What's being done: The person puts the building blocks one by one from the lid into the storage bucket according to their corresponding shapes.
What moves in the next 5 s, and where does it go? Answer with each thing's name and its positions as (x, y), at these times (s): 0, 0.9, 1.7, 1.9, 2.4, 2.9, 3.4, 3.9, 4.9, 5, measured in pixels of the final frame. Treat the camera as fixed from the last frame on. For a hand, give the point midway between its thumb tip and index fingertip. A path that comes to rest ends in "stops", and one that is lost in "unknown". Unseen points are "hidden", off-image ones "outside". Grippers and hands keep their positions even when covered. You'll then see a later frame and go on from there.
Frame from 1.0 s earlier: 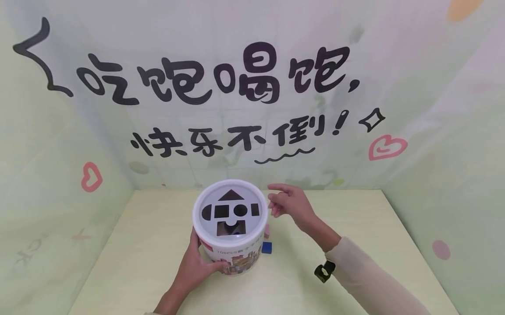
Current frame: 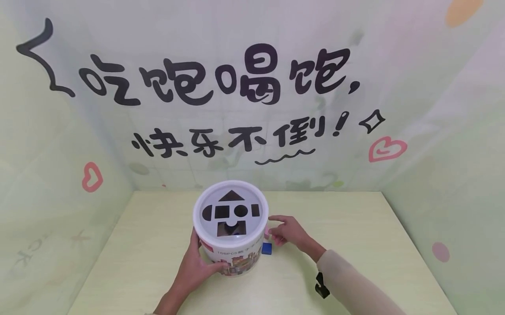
right hand: (261, 224) (257, 232) (258, 233) (258, 233) (256, 230) (257, 232) (257, 233) (259, 235) (261, 233) (261, 230)

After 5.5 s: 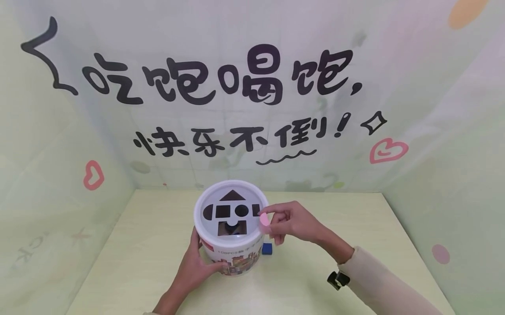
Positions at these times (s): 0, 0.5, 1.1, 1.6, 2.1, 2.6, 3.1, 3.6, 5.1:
pink semicircular block: (265, 220) (251, 210) (230, 211) (218, 213) (208, 209) hidden hidden hidden hidden
right hand: (254, 222) (242, 212) (221, 214) (208, 217) (199, 212) (203, 208) (220, 203) (240, 199) (262, 231)

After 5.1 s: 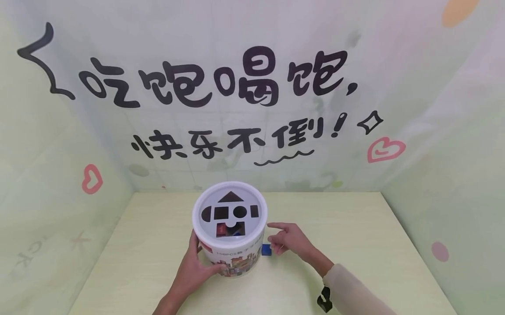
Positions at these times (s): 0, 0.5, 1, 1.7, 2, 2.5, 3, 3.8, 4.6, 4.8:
blue cube block: (267, 249) (267, 249) (267, 249) (267, 249) (266, 249) (267, 244) (269, 238) (271, 236) (266, 227) (259, 216)
right hand: (261, 231) (260, 244) (258, 248) (256, 250) (256, 249) (256, 245) (257, 238) (259, 238) (256, 228) (249, 219)

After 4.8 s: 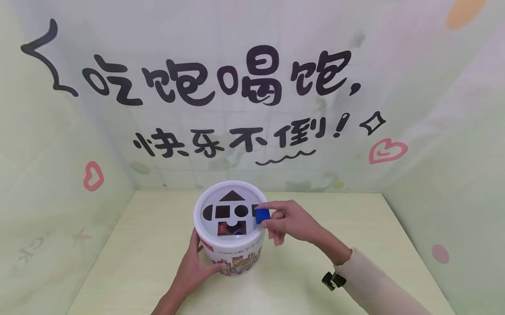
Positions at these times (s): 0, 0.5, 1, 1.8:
blue cube block: (262, 215) (244, 206) (233, 204) hidden
right hand: (251, 218) (232, 208) (221, 206) (212, 209)

